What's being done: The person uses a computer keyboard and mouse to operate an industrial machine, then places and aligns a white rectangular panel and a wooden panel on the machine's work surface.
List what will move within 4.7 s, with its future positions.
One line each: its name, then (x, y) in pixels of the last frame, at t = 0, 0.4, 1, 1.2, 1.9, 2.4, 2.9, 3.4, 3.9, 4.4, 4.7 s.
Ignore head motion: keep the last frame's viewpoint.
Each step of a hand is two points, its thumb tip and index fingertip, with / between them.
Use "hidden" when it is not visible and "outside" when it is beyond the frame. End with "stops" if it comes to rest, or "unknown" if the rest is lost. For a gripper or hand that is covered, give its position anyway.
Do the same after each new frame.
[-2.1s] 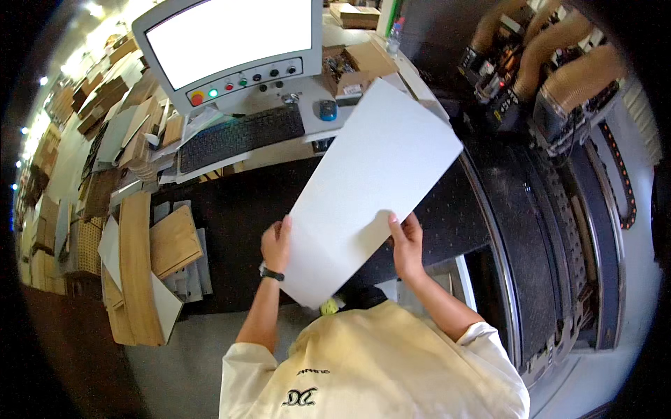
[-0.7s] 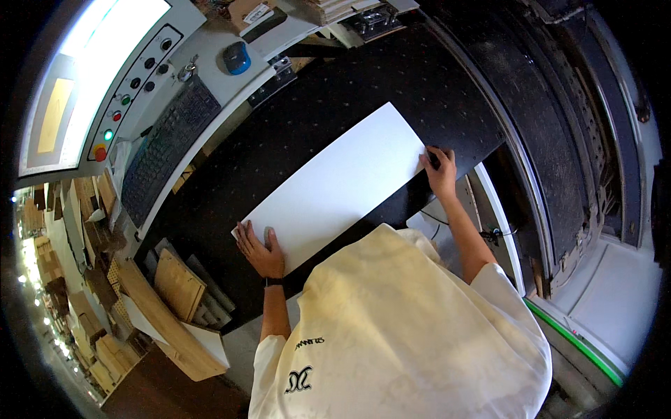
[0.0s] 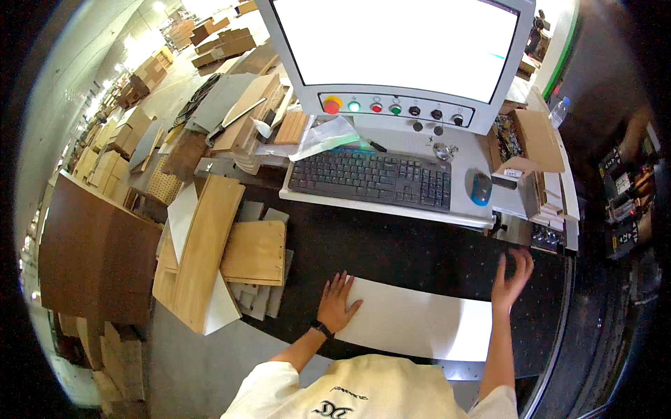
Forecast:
left hand: (361, 300)/(350, 277) (356, 303)/(351, 281) (356, 302)/(351, 282) (355, 301)/(351, 282) (354, 301)/(351, 282) (354, 299)/(351, 282) (395, 235)/(392, 217) (421, 201)/(408, 179) (418, 203)/(408, 181) (417, 205)/(408, 183) (413, 208)/(404, 188)
right hand: (503, 259)/(513, 253) (475, 196)/(483, 180) (475, 189)/(483, 177) (475, 190)/(485, 177) (472, 190)/(477, 177) (473, 190)/(480, 177) (471, 188)/(480, 176) (473, 190)/(481, 179) (475, 190)/(483, 179) stops

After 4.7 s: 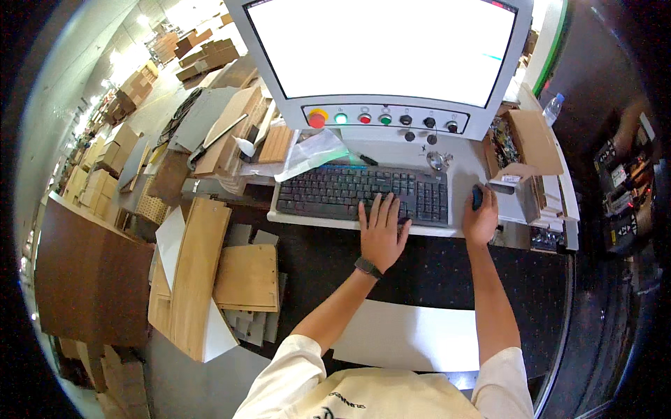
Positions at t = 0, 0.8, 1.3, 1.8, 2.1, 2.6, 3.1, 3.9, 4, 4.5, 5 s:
white rectangular panel: (413, 337) (413, 337) (413, 337) (413, 337) (415, 338) (431, 333) (444, 330) (505, 316) (512, 313) (543, 283) (559, 266)
left hand: (408, 224)/(397, 204) (393, 222)/(382, 203) (400, 231)/(391, 212) (423, 228)/(419, 213) (408, 157)/(389, 135) (393, 141)/(367, 119) (371, 357)/(378, 333) (437, 341)/(449, 322) (446, 338)/(460, 318) (488, 306)/(498, 288) (518, 294)/(521, 278)
right hand: (472, 200)/(482, 186) (471, 197)/(486, 187) (472, 196)/(482, 187) (476, 203)/(489, 191) (444, 328)/(453, 314) (430, 356)/(455, 337) (432, 353)/(462, 336) (495, 338)/(520, 348) (496, 336)/(520, 344) (513, 308)/(532, 313) (534, 287)/(548, 295)

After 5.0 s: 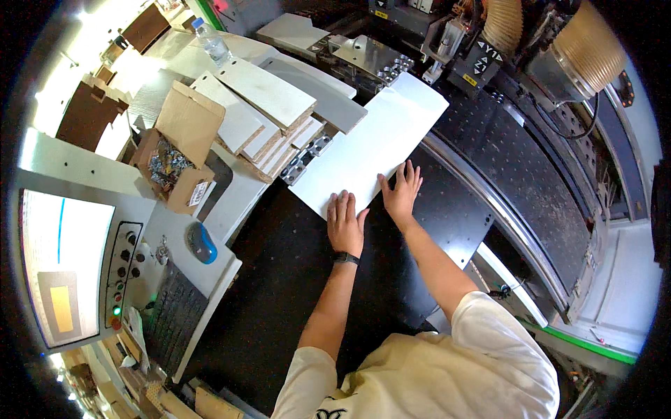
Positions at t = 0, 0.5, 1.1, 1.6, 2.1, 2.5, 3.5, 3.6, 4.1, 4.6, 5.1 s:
white rectangular panel: (371, 144) (380, 147) (417, 168) (435, 173) (376, 164) (374, 165) (419, 141) stops
left hand: (366, 209)/(351, 195) (362, 251)/(353, 232) (311, 360)/(291, 345) unknown
right hand: (379, 178)/(404, 163) (343, 214)/(385, 178) (321, 218)/(361, 185) (349, 199)/(385, 179) (341, 212)/(379, 177) (340, 213)/(379, 178) (351, 301)/(347, 285) (350, 301)/(345, 286) (347, 302)/(341, 287) (365, 299)/(359, 291) (354, 313)/(350, 301)

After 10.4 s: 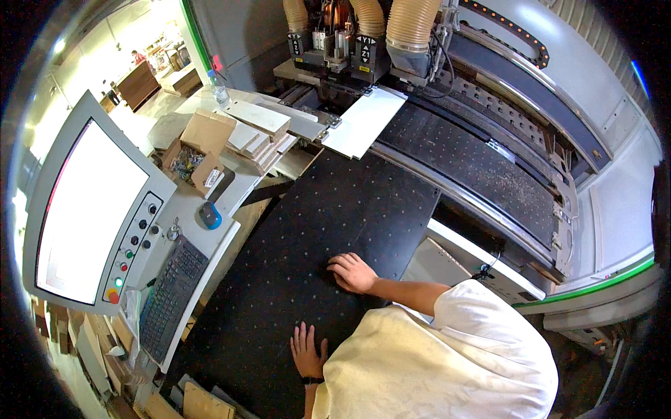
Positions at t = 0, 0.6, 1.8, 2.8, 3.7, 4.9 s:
white rectangular panel: (365, 122) (365, 122) (365, 122) (290, 206) (311, 269) (309, 302)
left hand: (324, 339)/(311, 328) (324, 339)/(311, 327) (321, 339)/(310, 328) (305, 261)/(285, 245) (307, 344)/(294, 335) (271, 366)/(252, 366)
right hand: (336, 277)/(330, 268) (336, 277)/(330, 268) (336, 276)/(330, 265) (355, 234)/(359, 223) (372, 246)/(382, 234) (384, 254)/(390, 246)

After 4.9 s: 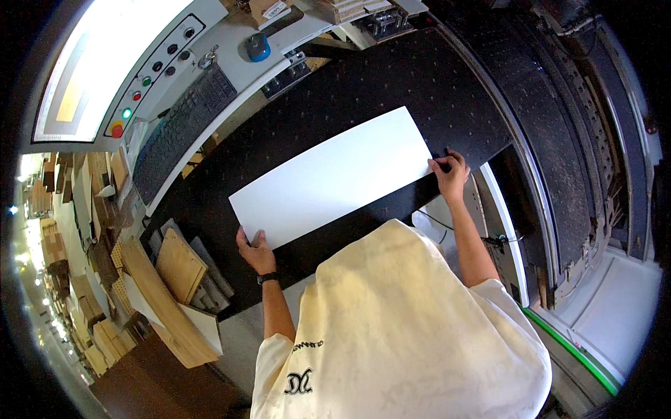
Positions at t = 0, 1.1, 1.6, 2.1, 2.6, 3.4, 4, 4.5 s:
white rectangular panel: (331, 176) (360, 229) (363, 235) (355, 225) (360, 205) (353, 181) (293, 133) (300, 98)
left hand: (260, 231)/(241, 226) (266, 272)/(249, 273) (291, 287)/(284, 298) (302, 294)/(298, 289) (300, 284)/(297, 282) (260, 283)/(279, 275) (324, 217)/(318, 199) (245, 183)/(261, 189)
right hand: (428, 164)/(437, 160) (421, 231)/(427, 198) (403, 228)/(385, 216) (410, 221)/(389, 202) (407, 219)/(372, 210) (388, 201)/(364, 199) (362, 153)/(361, 149) (344, 166)/(335, 154)

